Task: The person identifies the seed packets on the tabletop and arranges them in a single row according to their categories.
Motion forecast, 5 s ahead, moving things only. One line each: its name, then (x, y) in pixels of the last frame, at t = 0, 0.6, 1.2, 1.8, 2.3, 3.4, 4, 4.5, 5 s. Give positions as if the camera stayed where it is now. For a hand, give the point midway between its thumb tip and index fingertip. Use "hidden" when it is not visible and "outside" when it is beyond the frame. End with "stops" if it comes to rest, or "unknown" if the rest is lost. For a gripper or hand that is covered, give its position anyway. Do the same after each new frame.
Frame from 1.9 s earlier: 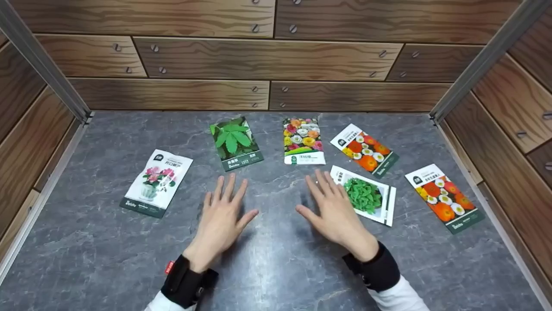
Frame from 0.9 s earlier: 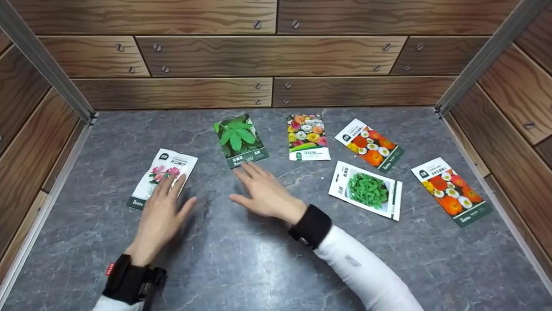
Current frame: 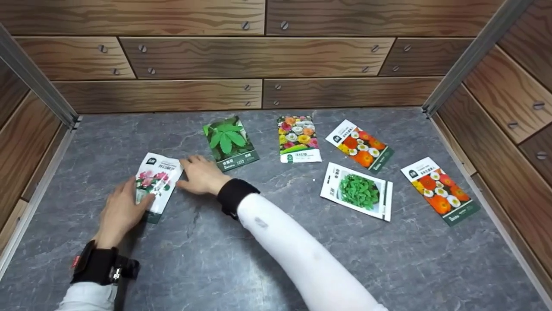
white seed packet with pink lotus flowers: (154, 186) (163, 186) (209, 194) (214, 196) (211, 200) (214, 215) (189, 212) stops
left hand: (155, 189) (160, 186) (199, 186) (204, 188) (206, 195) (222, 221) (200, 219) (197, 205) (215, 193)
right hand: (190, 174) (199, 175) (240, 171) (245, 193) (245, 196) (239, 227) (216, 224) (220, 216) (242, 201)

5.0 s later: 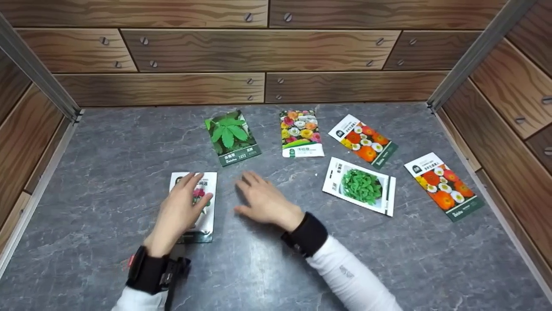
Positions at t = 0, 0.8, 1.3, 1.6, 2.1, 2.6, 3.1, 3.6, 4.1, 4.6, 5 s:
green seed packet with mimosa leaf: (232, 137) (238, 139) (244, 140) (255, 137) (258, 164) (257, 167) (255, 177) (255, 200) (250, 205) (246, 205) (243, 205)
left hand: (217, 187) (238, 167) (246, 163) (249, 161) (246, 175) (243, 177) (244, 185) (248, 216) (251, 212) (253, 217) (249, 217)
right hand: (244, 195) (260, 170) (269, 150) (281, 155) (289, 178) (289, 176) (286, 183) (282, 207) (276, 214) (270, 219) (268, 222)

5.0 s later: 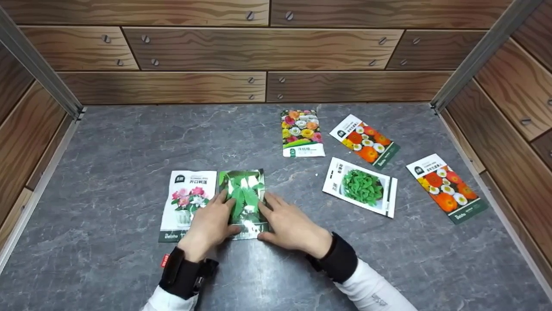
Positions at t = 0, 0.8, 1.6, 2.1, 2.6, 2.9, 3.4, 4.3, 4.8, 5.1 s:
white seed packet with green mint: (360, 187) (360, 187) (360, 187) (360, 187) (360, 187) (360, 187) (359, 187) (349, 195) (312, 169) (297, 172)
left hand: (248, 217) (244, 218) (240, 218) (244, 209) (262, 201) (286, 200) (330, 196) (324, 181) (295, 175) (280, 172)
right hand: (267, 221) (264, 222) (262, 223) (265, 214) (306, 198) (342, 191) (373, 185) (372, 186) (341, 175) (330, 170)

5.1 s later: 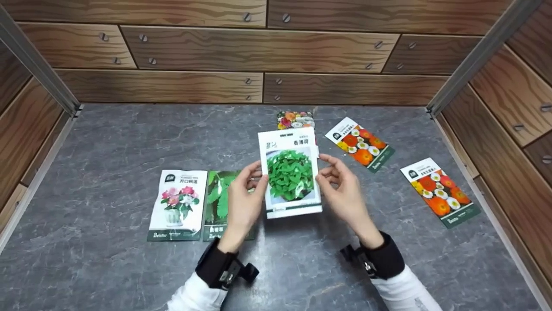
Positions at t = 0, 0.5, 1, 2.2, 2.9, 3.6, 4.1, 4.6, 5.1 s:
white seed packet with green mint: (290, 173) (287, 177) (285, 188) (284, 202) stops
left hand: (274, 173) (272, 175) (274, 188) (287, 215) (283, 217) (281, 217) (284, 202) (288, 182) (285, 159)
right hand: (324, 171) (320, 179) (314, 190) (305, 214) (301, 216) unknown

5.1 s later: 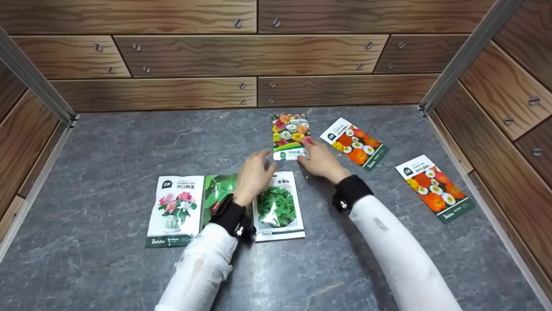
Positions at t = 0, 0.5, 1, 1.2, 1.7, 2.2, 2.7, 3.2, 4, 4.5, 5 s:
seed packet with multicolored flowers: (292, 136) (271, 141) (275, 139) (277, 135) (286, 158) (303, 167) (315, 170) (329, 176) (326, 198) (324, 202) (324, 203)
left hand: (281, 161) (273, 159) (272, 158) (268, 154) (275, 167) (291, 181) (301, 185) (324, 205) (324, 229) stops
right hand: (307, 153) (291, 152) (294, 143) (298, 145) (312, 168) (332, 177) (343, 176) (355, 180) (349, 192) (345, 200) (344, 202)

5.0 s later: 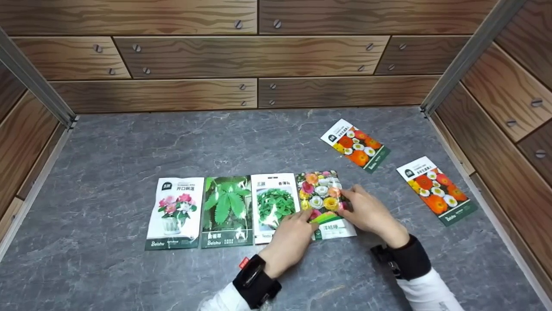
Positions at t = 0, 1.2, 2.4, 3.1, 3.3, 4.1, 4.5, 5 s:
seed packet with orange and white poppies: (354, 145) (351, 142) (294, 140) (300, 135) (299, 147) (318, 168) (322, 168) (332, 168)
left hand: (321, 230) (308, 197) (301, 162) (282, 150) (283, 159) (301, 177) (306, 179) (316, 185)
right hand: (345, 204) (362, 166) (321, 146) (324, 159) (326, 173) (343, 175) (347, 173) (358, 172)

